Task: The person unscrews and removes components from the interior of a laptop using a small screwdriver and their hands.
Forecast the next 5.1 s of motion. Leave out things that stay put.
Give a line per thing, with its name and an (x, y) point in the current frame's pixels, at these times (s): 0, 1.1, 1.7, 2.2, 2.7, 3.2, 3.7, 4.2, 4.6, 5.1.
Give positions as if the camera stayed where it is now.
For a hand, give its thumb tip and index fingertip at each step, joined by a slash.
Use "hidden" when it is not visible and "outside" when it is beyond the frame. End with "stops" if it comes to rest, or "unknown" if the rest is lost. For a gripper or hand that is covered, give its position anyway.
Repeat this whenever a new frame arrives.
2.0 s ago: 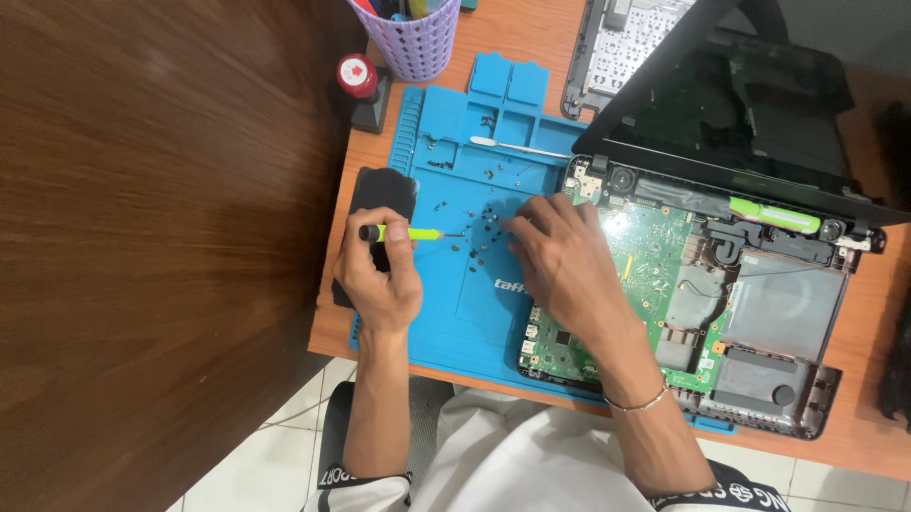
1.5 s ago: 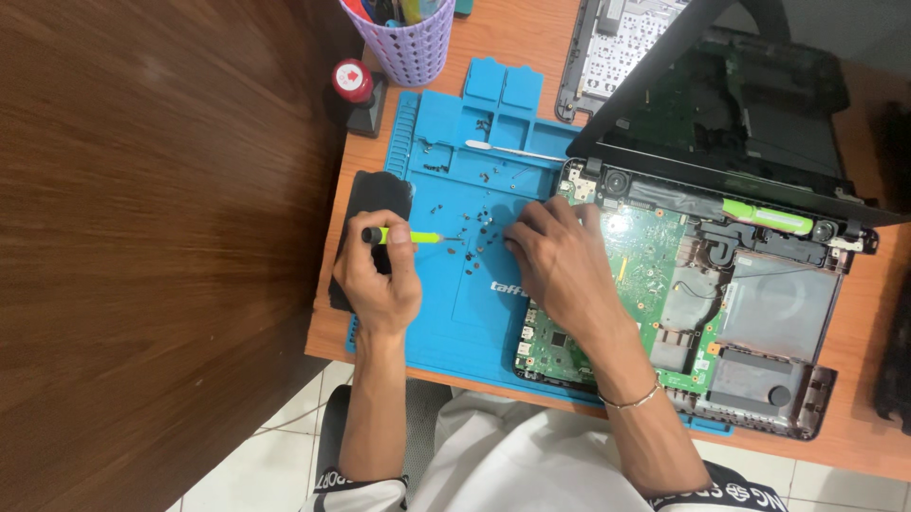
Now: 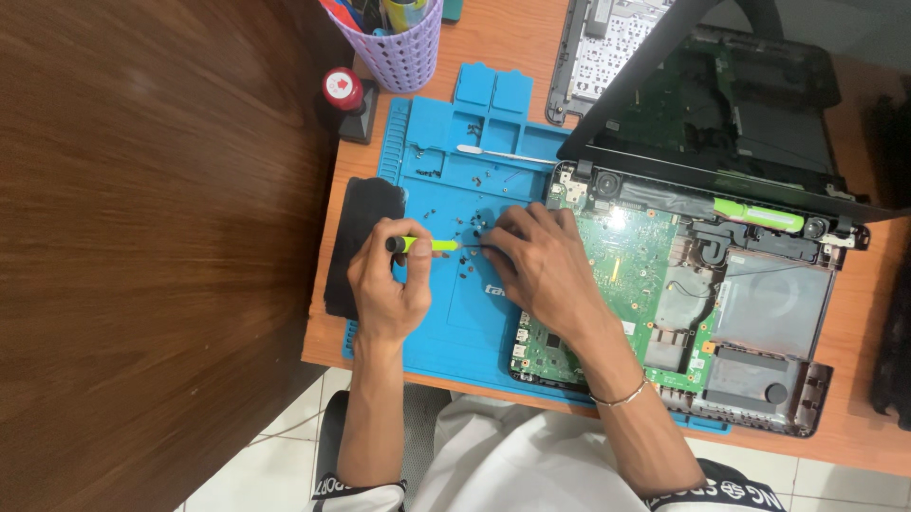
small lime-green screwdriver with black cap: (431, 246) (424, 243) (416, 241) (413, 232) (416, 231) (414, 233) (412, 232) (440, 242) (556, 245) (776, 275)
tiny black screw: hidden hidden hidden hidden hidden hidden (490, 228) (516, 237) (585, 258) hidden
left hand: (426, 235)/(422, 234) (411, 239)/(412, 232) (402, 234)/(405, 225) (408, 213)/(405, 206) (409, 213)/(407, 209) (408, 215)/(407, 209) (389, 223)/(398, 219) (424, 231)/(426, 227) (564, 234)/(543, 229) (792, 267)/(771, 263)
right hand: (489, 259)/(487, 246) (504, 241)/(500, 233) (499, 241)/(499, 231) (505, 243)/(502, 231) (501, 238)/(492, 223) (504, 233)/(496, 222) (501, 233)/(501, 225) (522, 245)/(528, 236) (590, 268)/(600, 254) (794, 292)/(804, 292)

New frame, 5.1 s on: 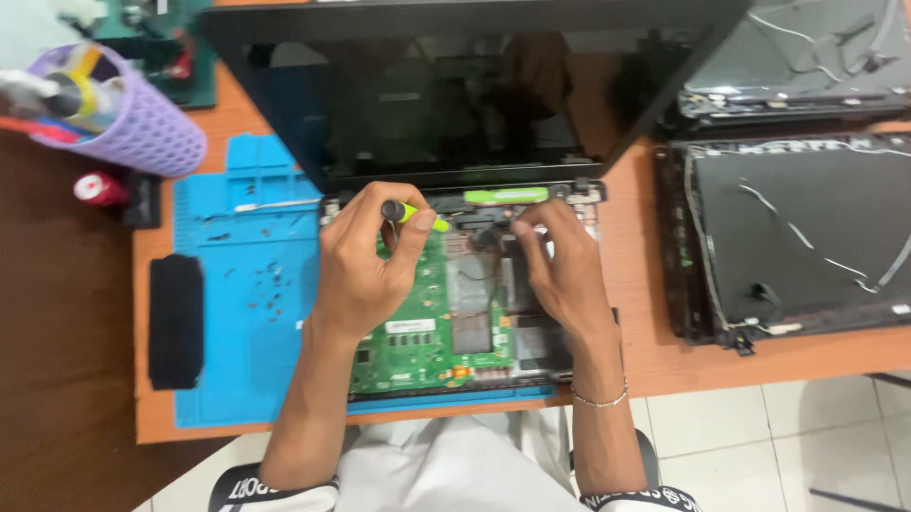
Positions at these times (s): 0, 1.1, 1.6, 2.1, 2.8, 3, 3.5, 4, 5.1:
small lime-green screwdriver with black cap: (424, 219) (605, 169) (624, 172) (615, 184) hidden hidden hidden hidden hidden
left hand: (430, 209)/(417, 211) (614, 160)/(601, 155) (645, 165)/(628, 154) (618, 193)/(610, 179) (588, 199)/(602, 186) (600, 202)/(621, 184) (606, 201)/(616, 189) (597, 191)/(600, 188) (603, 200)/(611, 191)
right hand: (516, 221)/(522, 218) (605, 188)/(619, 159) (603, 188)/(617, 161) (606, 188)/(618, 165) (610, 186)/(619, 166) (613, 186)/(620, 164) (613, 188)/(619, 164) (609, 183)/(618, 163) (605, 186)/(619, 160)

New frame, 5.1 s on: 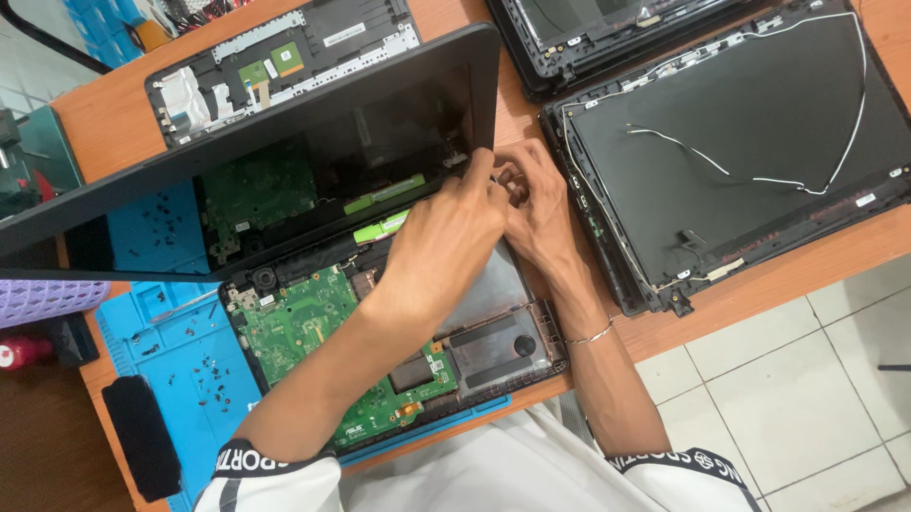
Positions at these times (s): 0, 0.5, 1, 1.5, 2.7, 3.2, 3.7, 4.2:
left hand: (470, 214)/(473, 204) (464, 209)/(464, 204) (457, 201)/(452, 200) (468, 210)/(465, 208) (474, 202)/(475, 197) (460, 201)/(456, 199) (463, 203)/(460, 198) (468, 202)/(469, 198)

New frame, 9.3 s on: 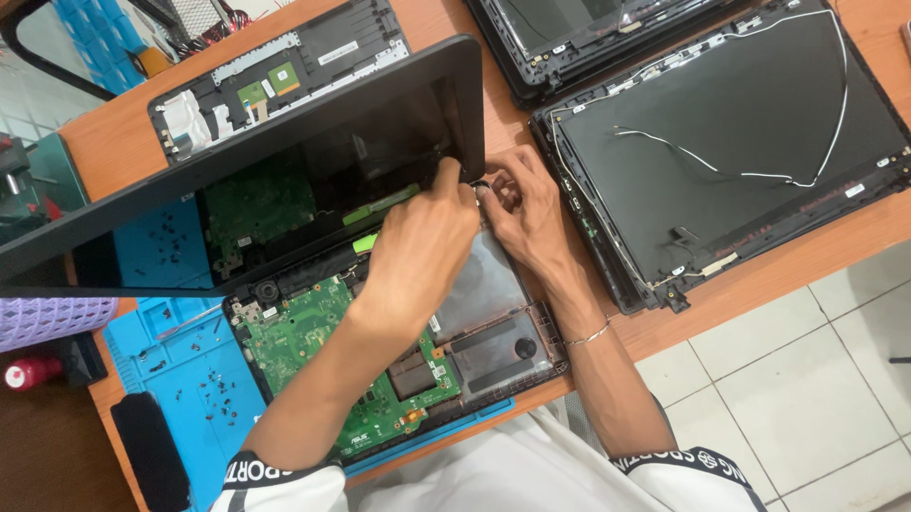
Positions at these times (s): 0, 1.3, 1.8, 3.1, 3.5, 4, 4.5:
small lime-green screwdriver with black cap: hidden hidden hidden (265, 338) (138, 434) (182, 479) (229, 441)
left hand: (447, 216)/(445, 213) (435, 221)/(439, 207) (449, 219)/(448, 214) (271, 339)/(249, 334) (114, 442)/(118, 436) (189, 490)/(184, 506) (241, 442)/(232, 460)
right hand: (483, 191)/(480, 163) (482, 191)/(480, 162) (482, 195)/(479, 160) (362, 308)/(351, 282) (275, 376)/(259, 354) (250, 399)/(224, 384) (258, 395)/(233, 382)

